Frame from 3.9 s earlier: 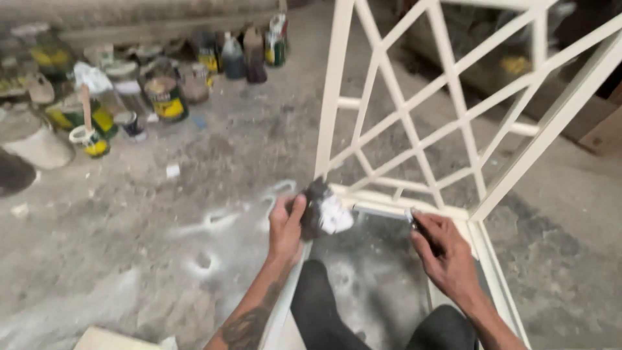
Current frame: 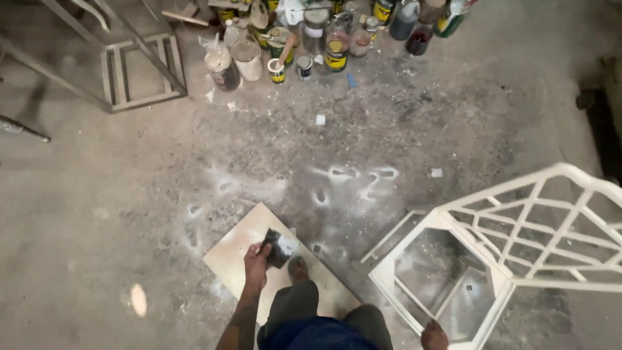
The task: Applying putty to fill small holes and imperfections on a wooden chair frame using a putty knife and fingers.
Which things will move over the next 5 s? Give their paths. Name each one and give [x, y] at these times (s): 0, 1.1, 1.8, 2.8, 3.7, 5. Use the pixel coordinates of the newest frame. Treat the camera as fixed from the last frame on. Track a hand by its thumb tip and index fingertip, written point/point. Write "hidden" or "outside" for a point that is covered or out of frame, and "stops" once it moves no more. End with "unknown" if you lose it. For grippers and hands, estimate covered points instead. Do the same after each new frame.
wide metal scraper with putty: [279, 248] [277, 102] [295, 50] [301, 78] [309, 70] [309, 71]
small putty knife: hidden [362, 58] [330, 41] [333, 89] [310, 67] [310, 71]
small round metal can lid: [304, 62] [304, 62] [304, 62] [322, 82] [318, 74] [318, 74]
left hand: [270, 247]/[267, 247] [272, 101]/[271, 100] [294, 53]/[292, 52] [298, 78]/[295, 77] [314, 72]/[308, 66] [314, 73]/[314, 69]
right hand: [426, 314]/[425, 313] [365, 57]/[364, 56] [326, 37]/[330, 37] [324, 89]/[321, 77] [316, 71]/[313, 70] [313, 72]/[310, 71]

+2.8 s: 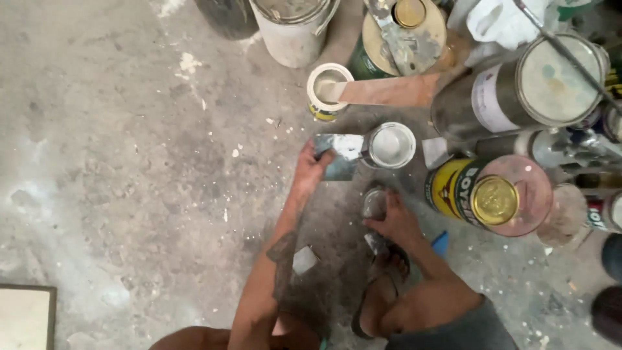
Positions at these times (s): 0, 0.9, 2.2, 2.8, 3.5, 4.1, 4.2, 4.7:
wide metal scraper with putty: [339, 156] [373, 158] [371, 163] [370, 161] [387, 163] [389, 154] [381, 157] [341, 156]
small putty knife: [375, 243] [384, 156] [378, 159] [379, 157] [400, 156] [433, 163] [438, 167] [409, 137]
left hand: [331, 147]/[329, 135] [379, 176]/[382, 147] [376, 180]/[386, 168] [381, 177]/[389, 172] [386, 175]/[389, 158] [374, 149]/[373, 149] [367, 151]/[370, 160] [338, 142]/[337, 141]
right hand: [362, 220]/[388, 182] [385, 180]/[382, 170] [382, 168]/[378, 157] [386, 169]/[382, 154] [400, 158]/[397, 147] [439, 173]/[437, 166] [439, 180]/[436, 176] [409, 142]/[410, 139]

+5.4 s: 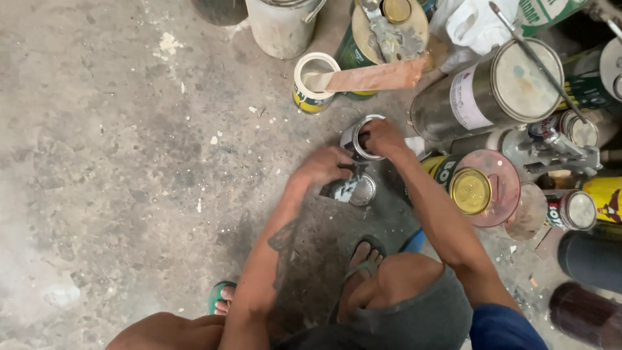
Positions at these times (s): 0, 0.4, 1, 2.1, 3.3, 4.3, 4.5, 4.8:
wide metal scraper with putty: [339, 188] [346, 152] [371, 142] [325, 115] [301, 107] outside hidden hidden
small putty knife: [364, 139] [398, 137] [404, 152] [380, 187] [386, 158] outside outside hidden
small round metal can lid: [363, 190] [363, 190] [363, 190] [359, 189] [386, 131] stops
left hand: [354, 174]/[357, 168] [342, 139]/[343, 134] [363, 130]/[361, 127] [297, 97]/[304, 94] [270, 85]/[278, 91] unknown
right hand: [368, 137]/[366, 136] [404, 137]/[401, 135] [414, 162]/[411, 165] [387, 193]/[385, 192] [397, 134]/[405, 146] unknown

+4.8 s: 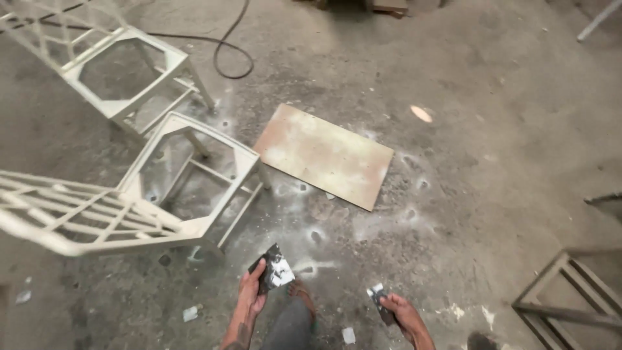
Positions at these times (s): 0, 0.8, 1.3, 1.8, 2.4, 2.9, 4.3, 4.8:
wide metal scraper with putty: [273, 269] [182, 213] [145, 207] [137, 229] [138, 225] [156, 204] [5, 231] [7, 234]
small putty knife: [380, 300] [229, 180] [179, 166] [143, 176] [156, 189] [176, 179] [105, 178] [86, 198]
cream lattice-back chair frame: [151, 204] [151, 204] [151, 204] [151, 204] [151, 204] [151, 204] [124, 172] [106, 183]
left hand: [265, 252]/[269, 250] [171, 208]/[172, 212] [133, 211]/[130, 216] [128, 238]/[124, 242] [134, 232]/[127, 239] [150, 207]/[142, 215] outside outside
right hand: [380, 293]/[385, 299] [234, 177]/[226, 183] [193, 170]/[177, 167] [159, 179]/[143, 179] [171, 191]/[155, 192] [190, 180]/[177, 182] [120, 177]/[100, 177] [100, 200]/[82, 198]

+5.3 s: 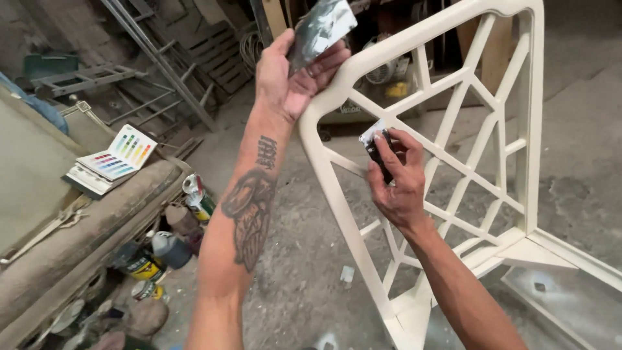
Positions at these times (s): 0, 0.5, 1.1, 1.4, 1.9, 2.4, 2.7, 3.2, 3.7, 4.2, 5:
wide metal scraper with putty: [321, 31] [286, 90] [291, 109] [293, 109] [290, 115] [290, 115] [288, 116] stops
small putty knife: [377, 145] [382, 132] [368, 121] [367, 115] [364, 117] [361, 112] [358, 121] [354, 120] [347, 132] [359, 130] [355, 125]
cream lattice-back chair frame: [447, 199] [463, 219] [465, 237] [463, 236] [461, 239] [457, 238] [455, 239] [451, 240] [450, 238] stops
left hand: [295, 32]/[336, 36] [266, 109]/[294, 97] [264, 123]/[284, 117] [264, 126]/[284, 118] [260, 131]/[280, 120] [258, 131]/[278, 120] [259, 129]/[279, 118] [256, 132]/[274, 120] [255, 125]/[274, 113] stops
right hand: [373, 159]/[376, 135] [379, 149]/[381, 123] [369, 137]/[364, 113] [368, 135]/[362, 109] [365, 137]/[357, 112] [364, 134]/[356, 109] [362, 141]/[356, 116] [352, 143]/[346, 118] [344, 151]/[343, 126] [351, 148]/[352, 122] [347, 142]/[345, 118]

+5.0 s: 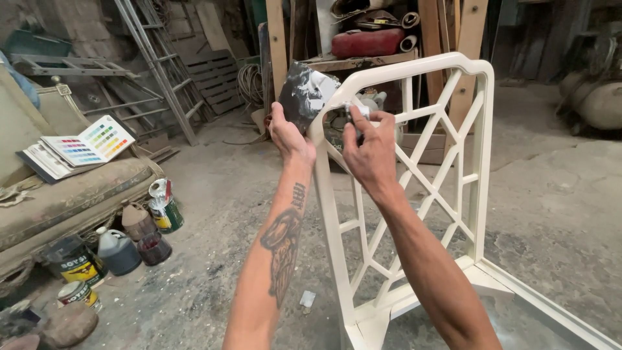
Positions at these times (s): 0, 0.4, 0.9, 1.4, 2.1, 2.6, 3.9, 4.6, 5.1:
small putty knife: [358, 114] [350, 115] [358, 108] [365, 116] [350, 124] [350, 119] [372, 110] [383, 140] [420, 141]
left hand: [281, 89]/[293, 91] [279, 89]/[290, 91] [278, 95]/[289, 93] [281, 93]/[293, 94] [278, 95]/[293, 98] [278, 98]/[295, 96] [277, 99]/[288, 103] [280, 99]/[296, 99] [288, 97]/[302, 101]
right hand: [349, 126]/[350, 108] [337, 130]/[338, 110] [349, 119]/[351, 101] [362, 132]/[363, 110] [364, 136]/[347, 124] [362, 131]/[348, 123] [373, 130]/[369, 108] [382, 156]/[380, 132] [417, 157]/[421, 135]

